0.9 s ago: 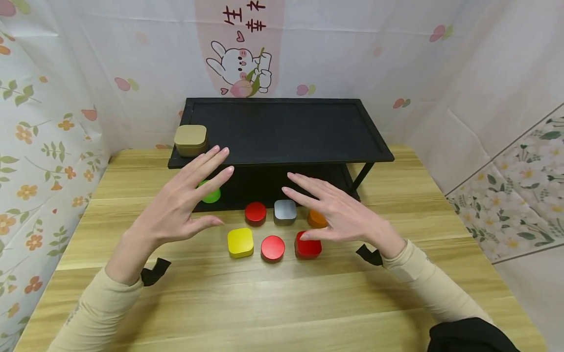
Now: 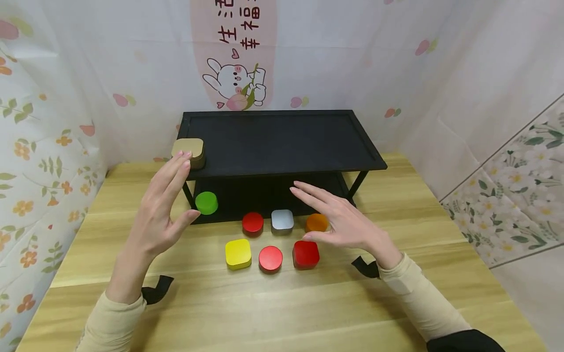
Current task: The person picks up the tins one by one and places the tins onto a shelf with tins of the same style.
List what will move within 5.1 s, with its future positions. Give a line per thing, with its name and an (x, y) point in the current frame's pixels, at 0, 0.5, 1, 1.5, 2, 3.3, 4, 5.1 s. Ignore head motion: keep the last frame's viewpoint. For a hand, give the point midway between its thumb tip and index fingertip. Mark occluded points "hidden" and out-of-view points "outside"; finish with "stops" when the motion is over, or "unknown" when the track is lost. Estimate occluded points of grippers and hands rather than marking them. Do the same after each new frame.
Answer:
left hand: (197, 187) (188, 185) (180, 179) (169, 170) (169, 167) (175, 169) stops
right hand: (299, 216) (305, 219) (308, 227) (307, 237) (306, 242) (304, 257) (307, 260) (309, 259)

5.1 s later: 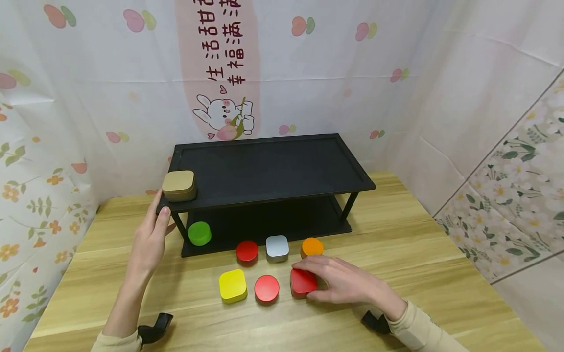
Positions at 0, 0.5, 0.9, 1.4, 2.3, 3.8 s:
red square tin: (303, 283) (303, 277) (301, 272) (299, 267) (292, 242) (267, 210)
right hand: (304, 284) (303, 281) (301, 275) (298, 269) (290, 244) (265, 211)

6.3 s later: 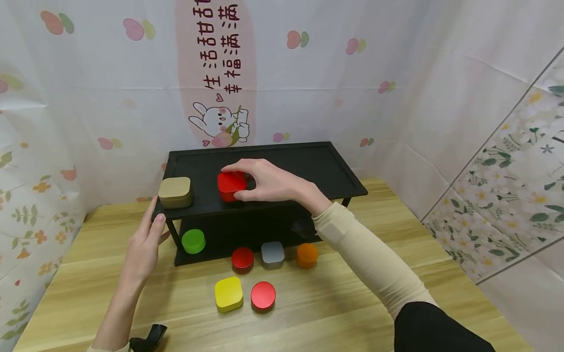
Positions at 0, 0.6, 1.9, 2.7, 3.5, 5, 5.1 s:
right hand: (231, 184) (229, 186) (230, 183) (243, 183) (254, 196) (266, 232) (267, 233)

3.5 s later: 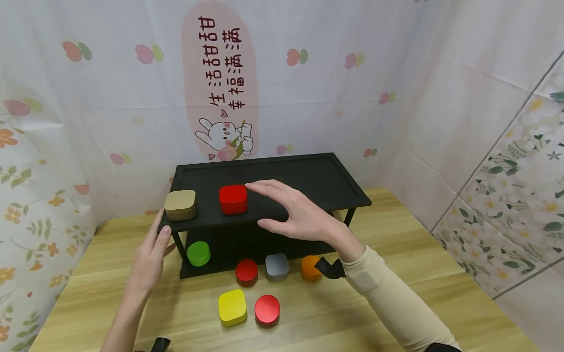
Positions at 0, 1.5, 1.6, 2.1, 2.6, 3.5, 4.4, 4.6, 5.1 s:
right hand: (255, 206) (268, 241) (269, 243) (270, 251) (272, 257) (272, 263) (273, 269) stops

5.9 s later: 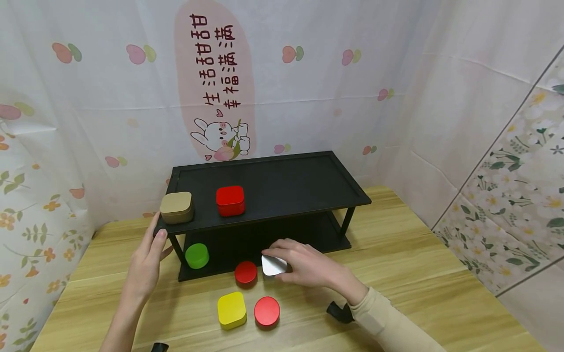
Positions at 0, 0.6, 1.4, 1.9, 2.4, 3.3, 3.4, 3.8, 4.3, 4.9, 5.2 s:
silver square tin: (274, 265) (275, 261) (272, 255) (272, 250) (273, 245) (277, 228) (278, 226) (281, 217) (283, 205) (282, 199) (281, 198)
right hand: (271, 268) (272, 263) (270, 257) (269, 252) (270, 246) (274, 229) (275, 228) (278, 220) (280, 206) (279, 200) (279, 196)

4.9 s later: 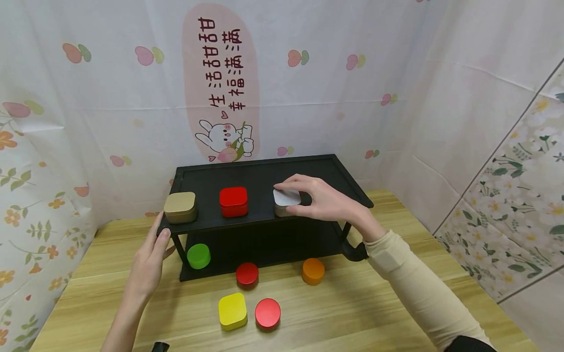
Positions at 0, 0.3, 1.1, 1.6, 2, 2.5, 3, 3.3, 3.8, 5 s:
right hand: (283, 202) (282, 198) (282, 195) (282, 195) (282, 195) (286, 192) (288, 196) (287, 201) (280, 212) (236, 263)

